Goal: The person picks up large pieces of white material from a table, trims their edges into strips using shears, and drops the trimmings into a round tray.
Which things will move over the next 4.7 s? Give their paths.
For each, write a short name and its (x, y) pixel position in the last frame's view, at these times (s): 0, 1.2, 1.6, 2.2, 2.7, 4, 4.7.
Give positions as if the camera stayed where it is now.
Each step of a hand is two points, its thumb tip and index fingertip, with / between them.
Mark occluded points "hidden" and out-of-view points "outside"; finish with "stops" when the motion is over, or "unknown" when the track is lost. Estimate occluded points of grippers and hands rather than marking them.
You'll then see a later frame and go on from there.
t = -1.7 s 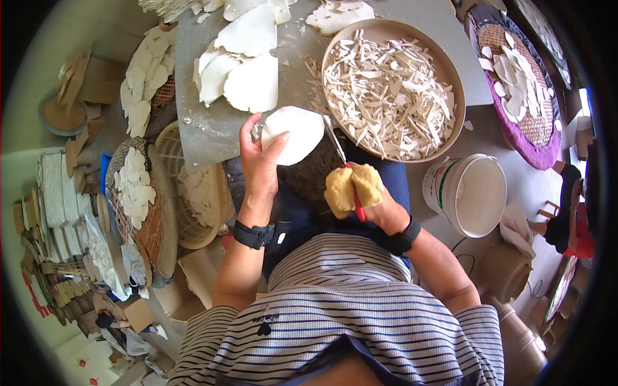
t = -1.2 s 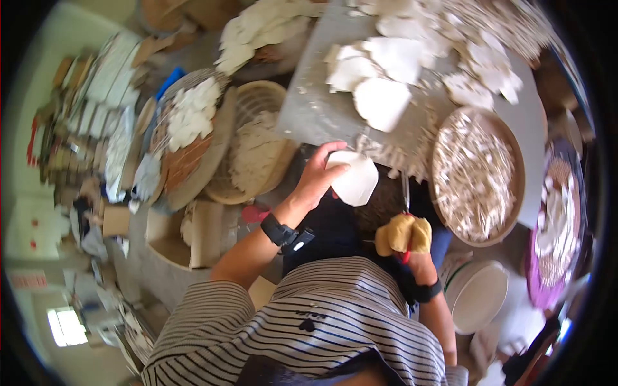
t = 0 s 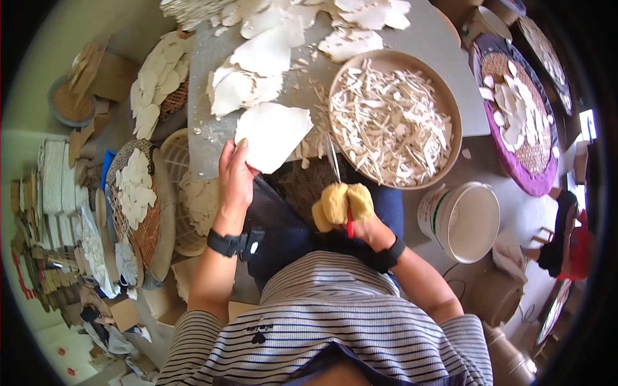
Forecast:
shears with padded red handles: (340, 188) (364, 186) (360, 190) (341, 189) (332, 184) (329, 189) (330, 190)
broad white slice: (271, 135) (324, 138) (318, 145) (290, 160) (287, 162) (278, 147) (284, 153)
left hand: (248, 141)/(251, 132) (315, 147)/(296, 117) (307, 148)/(299, 122) (277, 167)/(279, 152) (288, 178)/(257, 150) (273, 161)/(254, 135) (273, 163)/(262, 134)
right hand: (333, 206)/(325, 199) (356, 196)/(351, 186) (359, 201)/(352, 181) (349, 191)/(337, 187) (316, 206)/(315, 190) (319, 209)/(316, 199) (320, 215)/(317, 200)

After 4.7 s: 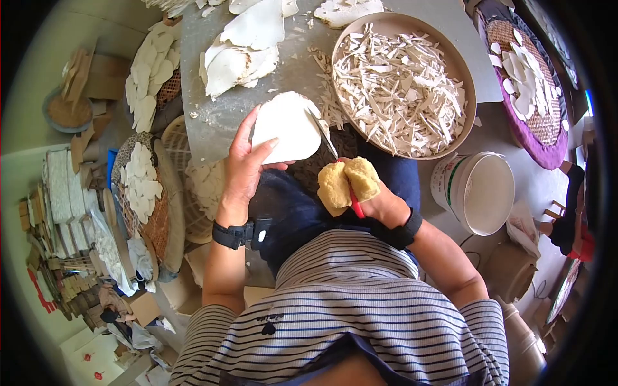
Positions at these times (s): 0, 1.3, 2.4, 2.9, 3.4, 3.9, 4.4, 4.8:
shears with padded red handles: (341, 164) (340, 163) (338, 171) (341, 173) (340, 174) (349, 158) (351, 159) (355, 162)
broad white slice: (287, 128) (296, 142) (284, 145) (288, 149) (287, 149) (267, 138) (258, 143) (262, 160)
left hand: (275, 140)/(260, 109) (285, 151)/(280, 119) (268, 143)/(249, 122) (275, 144)/(261, 119) (276, 141)/(269, 118) (258, 145)/(263, 134) (250, 152)/(242, 124) (259, 155)/(260, 132)
right hand: (331, 193)/(327, 177) (332, 185)/(327, 173) (330, 199)/(325, 183) (334, 199)/(327, 185) (334, 203)/(326, 180) (348, 186)/(339, 165) (352, 180)/(340, 164) (356, 181)/(345, 170)

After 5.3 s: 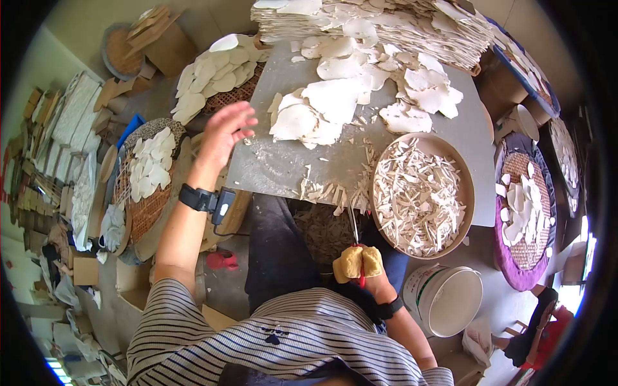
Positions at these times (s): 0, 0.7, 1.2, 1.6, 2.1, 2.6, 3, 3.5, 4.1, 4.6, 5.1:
shears with padded red handles: (357, 247) (353, 247) (347, 250) (346, 235) (346, 235) (349, 235) (349, 235) (349, 235) (348, 235) (350, 236) (346, 234)
round brown-edged white slice: (294, 123) (294, 123) (291, 133) (316, 185) (323, 202) stops
left hand: (244, 114)/(247, 105) (301, 132)/(293, 103) (282, 134)/(280, 127) (310, 194)/(291, 169) (325, 213)/(302, 185) (328, 212)/(313, 177) (326, 210)/(316, 175) (325, 213)/(321, 178) (326, 210)/(321, 174) (315, 209)/(306, 184) (315, 209)/(315, 188)
right hand: (355, 258)/(351, 249) (343, 265)/(345, 250) (340, 266)/(341, 256) (331, 251)/(330, 241) (332, 254)/(331, 241) (334, 252)/(333, 242) (333, 253)/(333, 241) (334, 252)/(334, 242) (336, 253)/(332, 243) (338, 254)/(336, 242) (334, 250)/(332, 239)

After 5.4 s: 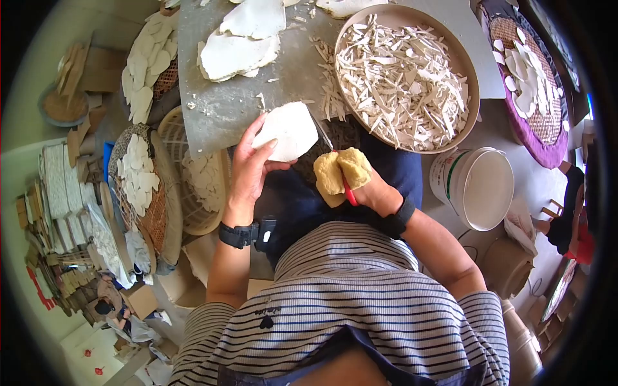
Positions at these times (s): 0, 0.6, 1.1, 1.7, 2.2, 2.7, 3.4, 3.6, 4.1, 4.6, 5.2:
shears with padded red handles: (334, 154) (331, 159) (334, 161) (342, 156) (349, 161) (336, 168) (337, 151) (335, 160) (334, 168) (350, 163) (348, 159)
round brown-edged white slice: (288, 132) (275, 133) (282, 132) (295, 125) (294, 120) (265, 113) (285, 142) (277, 149) hidden hidden hidden
long ragged white slice: (349, 6) (349, 6) (349, 6) (349, 6) (349, 6) (349, 6) (349, 6) (349, 6) (349, 6) outside outside
left hand: (275, 141)/(268, 116) (272, 139)/(243, 126) (279, 137)/(253, 115) (290, 133)/(272, 107) (287, 131)/(284, 108) (263, 122)/(270, 118) (274, 140)/(276, 115) (264, 147)/(267, 117) (150, 132)/(149, 121) outside/(326, 3) outside
right hand: (327, 180)/(320, 169) (325, 183)/(318, 174) (327, 186)/(321, 174) (336, 182)/(331, 169) (343, 187)/(336, 173) (329, 208)/(318, 186) (334, 179)/(327, 168) (331, 190)/(329, 180) (335, 190)/(334, 182) (346, 186)/(345, 179) (343, 187)/(339, 172)

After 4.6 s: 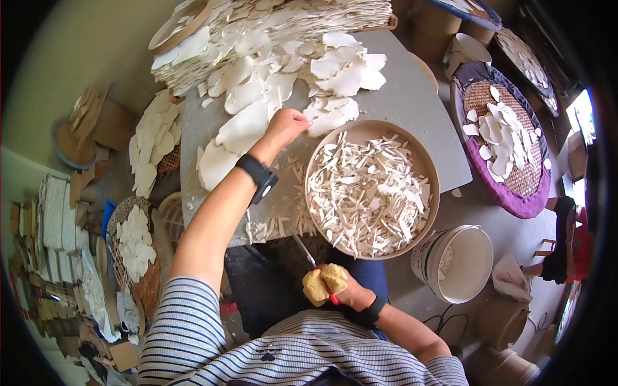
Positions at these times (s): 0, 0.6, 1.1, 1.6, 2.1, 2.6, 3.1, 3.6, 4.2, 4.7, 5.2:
shears with padded red handles: (318, 269) (318, 265) (308, 267) (312, 259) (311, 262) (316, 260) (311, 262) (303, 269) (308, 269) (307, 268) (315, 260)
long ragged white slice: (330, 114) (305, 118) (226, 201) (271, 226) (272, 230) (278, 227) (270, 229) (248, 227) (257, 228) (261, 230) (248, 216)
left hand: (310, 123)/(303, 124) (291, 119)/(291, 113) (215, 181)/(218, 174) (259, 238)/(249, 219) (275, 244)/(259, 223) (282, 242)/(267, 217) (267, 244)/(264, 224) (246, 234)/(247, 226) (255, 235)/(255, 225) (260, 238)/(261, 230) (251, 236)/(250, 226)
right hand: (314, 288)/(314, 282) (313, 288)/(310, 275) (304, 293)/(300, 277) (302, 280)/(298, 265) (303, 283)/(298, 273) (306, 277)/(304, 266) (304, 278)/(302, 267) (296, 293)/(290, 278) (299, 288)/(295, 276) (298, 297)/(295, 271) (305, 280)/(299, 271)

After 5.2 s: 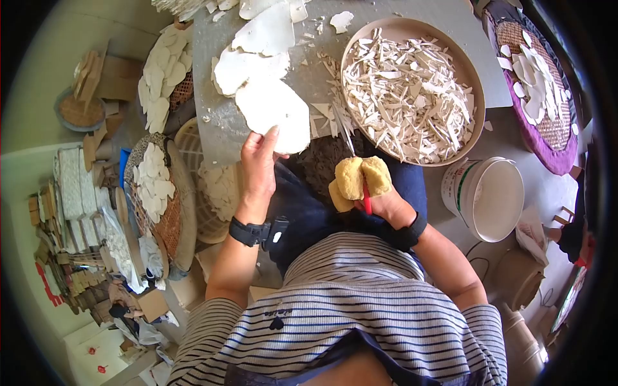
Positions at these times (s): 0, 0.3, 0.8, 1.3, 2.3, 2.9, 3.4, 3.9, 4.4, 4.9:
shears with padded red handles: (356, 162) (355, 162) (355, 163) (355, 171) (351, 169) (347, 168) (349, 167) (344, 174) (345, 175) (348, 171)
long ragged white slice: (274, 115) (302, 138) (299, 138) (295, 136) (295, 136) (295, 145) (294, 143) (286, 141) (290, 139) (303, 143)
left hand: (279, 134)/(277, 124) (296, 157)/(285, 128) (277, 152)/(257, 128) (277, 145)/(260, 122) (277, 145)/(261, 124) (275, 149)/(262, 125) (277, 147)/(265, 124) (278, 143)/(252, 130) (293, 142)/(261, 122) (304, 148)/(276, 114)
right hand: (344, 187)/(337, 176) (346, 190)/(338, 179) (344, 187)/(336, 175) (347, 196)/(342, 184) (340, 196)/(334, 183) (336, 203)/(330, 191) (336, 192)/(332, 182) (339, 197)/(336, 188) stops

